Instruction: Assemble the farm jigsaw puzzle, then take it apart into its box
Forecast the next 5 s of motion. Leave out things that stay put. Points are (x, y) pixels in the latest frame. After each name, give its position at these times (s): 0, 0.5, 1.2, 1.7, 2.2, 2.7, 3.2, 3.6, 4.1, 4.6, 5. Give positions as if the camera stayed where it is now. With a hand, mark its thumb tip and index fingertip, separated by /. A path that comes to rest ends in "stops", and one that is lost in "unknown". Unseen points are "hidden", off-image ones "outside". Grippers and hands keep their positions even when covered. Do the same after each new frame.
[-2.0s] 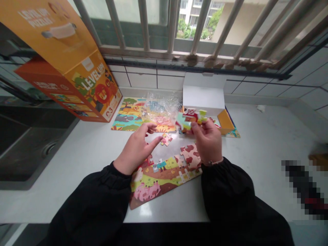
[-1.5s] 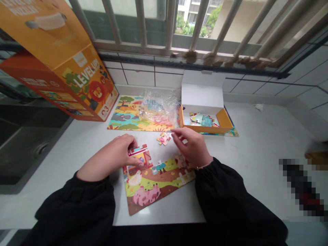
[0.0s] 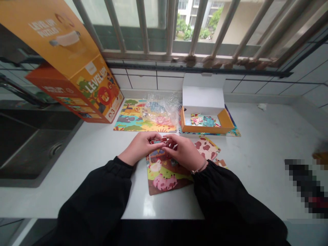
red barn puzzle section: (159, 147) (168, 128) (170, 130) (168, 131) (169, 128) (170, 128) (165, 133) (166, 135) (167, 134) (170, 139) (167, 138)
green chicken puzzle section: (156, 166) (157, 145) (159, 147) (157, 154) (154, 161) (151, 169) stops
pink pig puzzle section: (165, 182) (159, 161) (162, 161) (161, 160) stops
brown and green path puzzle section: (176, 170) (181, 164) stops
left hand: (165, 144)/(162, 143) (161, 128)/(164, 132) (166, 134)/(171, 132) (170, 139)/(167, 131) (167, 137)/(166, 131) (164, 132)/(166, 132) (162, 130)/(160, 136) (161, 131)/(157, 139) (162, 131)/(162, 137) (171, 141)/(172, 144) (169, 138)/(169, 142)
right hand: (163, 149)/(161, 140) (175, 130)/(176, 132) (174, 135)/(170, 134) (170, 137)/(176, 145) (176, 133)/(172, 129) (176, 131)/(173, 130) (174, 139)/(167, 134) (172, 140)/(166, 137) (171, 136)/(171, 136) (172, 132)/(177, 135) (169, 135)/(171, 136)

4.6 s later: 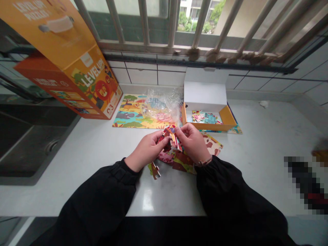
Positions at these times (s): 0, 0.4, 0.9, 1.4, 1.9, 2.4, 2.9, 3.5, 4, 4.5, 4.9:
red barn puzzle section: (172, 137) (169, 136) (173, 135) (172, 132) (172, 132) (198, 117) stops
green chicken puzzle section: (154, 170) (154, 170) (154, 170) (154, 170) (154, 170) (154, 170) (158, 152) (167, 131) (167, 131) (167, 129) (167, 132)
left hand: (173, 139)/(173, 141) (171, 135)/(170, 139) (175, 144)/(176, 144) (169, 134)/(167, 140) (159, 125)/(161, 122) (148, 120)/(150, 128) (151, 121)/(153, 129) (160, 127)/(156, 127) (158, 127)/(156, 128) (156, 125)/(153, 127) (159, 128)/(157, 128)
right hand: (174, 129)/(179, 132) (171, 132)/(172, 133) (177, 127)/(174, 131) (177, 129)/(177, 133) (170, 134)/(173, 134) (204, 114)/(217, 108) (156, 157)/(158, 153) (170, 135)/(174, 138) (174, 134)/(175, 136) stops

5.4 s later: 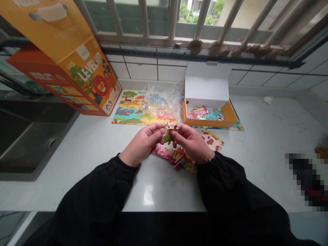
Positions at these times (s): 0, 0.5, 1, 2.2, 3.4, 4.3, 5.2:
pink pig puzzle section: (165, 152) (165, 152) (165, 152) (165, 152) (165, 149) (164, 139) (166, 143)
left hand: (165, 131)/(167, 128) (166, 131)/(162, 130) (166, 132)/(160, 131) (166, 127)/(163, 130) (170, 158)/(165, 147) (168, 134)/(161, 132) (160, 119)/(157, 128)
right hand: (170, 135)/(172, 136) (171, 133)/(168, 126) (171, 134)/(172, 131) (169, 136)/(171, 135) (174, 167)/(171, 149) (171, 157)/(174, 150) (157, 144)/(163, 141)

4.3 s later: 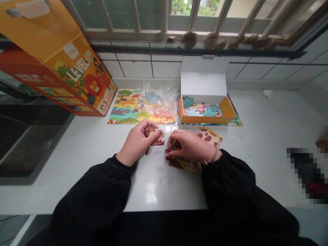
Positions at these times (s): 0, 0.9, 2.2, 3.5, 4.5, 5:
brown and green path puzzle section: (184, 164) (184, 164) (179, 155) (173, 135) (158, 128) (160, 129)
left hand: (163, 132)/(157, 131) (155, 118)/(153, 127) (176, 171)/(176, 142) (171, 138)/(169, 130) (160, 127)/(155, 122) (161, 129)/(156, 122)
right hand: (168, 156)/(171, 149) (152, 143)/(159, 140) (180, 127)/(182, 132) (173, 124)/(178, 127) (174, 147)/(175, 136) (172, 161)/(173, 151)

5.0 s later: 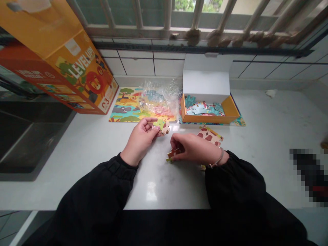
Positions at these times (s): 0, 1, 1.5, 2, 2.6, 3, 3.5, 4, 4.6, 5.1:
brown and green path puzzle section: (161, 127) (218, 104) (217, 108) stops
spotted cow puzzle section: (210, 137) (210, 137) (200, 140) (181, 145) (173, 135) (174, 133) (168, 134) (158, 130) (166, 136) (164, 137)
white fence puzzle section: (204, 165) (204, 165) (204, 165) (204, 165) hidden hidden hidden hidden hidden (210, 173)
left hand: (162, 127)/(157, 120) (169, 132)/(169, 131) (171, 134)/(169, 137) (177, 142)/(173, 132) (172, 131)/(169, 130) (180, 139)/(177, 136) (167, 125)/(165, 128) (159, 121)/(155, 121) (176, 136)/(172, 131) (172, 133)/(168, 129)
right hand: (173, 160)/(174, 150) (218, 101)/(224, 102) (194, 145)/(207, 137) (184, 138)/(187, 139) (183, 115)/(179, 118) (179, 118)/(173, 118) (167, 130)/(175, 126) (170, 153)/(174, 146) (186, 123)/(183, 121) (206, 176)/(214, 161)

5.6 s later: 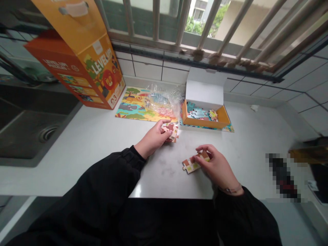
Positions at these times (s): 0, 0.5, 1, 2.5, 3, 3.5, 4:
spotted cow puzzle section: (171, 131) (166, 127) (166, 122) (168, 121) (166, 123) (169, 128) (182, 124)
white fence puzzle section: (195, 162) (177, 128) (178, 127) (179, 127) (177, 124) (170, 129) (183, 124)
left hand: (176, 132)/(172, 123) (174, 127)/(171, 124) (176, 126)/(169, 114) (174, 124)/(172, 118) (171, 122)/(168, 119) (170, 121)/(169, 124) (173, 127)/(169, 119)
right hand: (195, 155)/(197, 150) (177, 122)/(181, 121) (184, 119)/(186, 122) (188, 117)/(181, 124) (184, 122)/(186, 122) (173, 126)/(176, 123) (185, 119)/(184, 120)

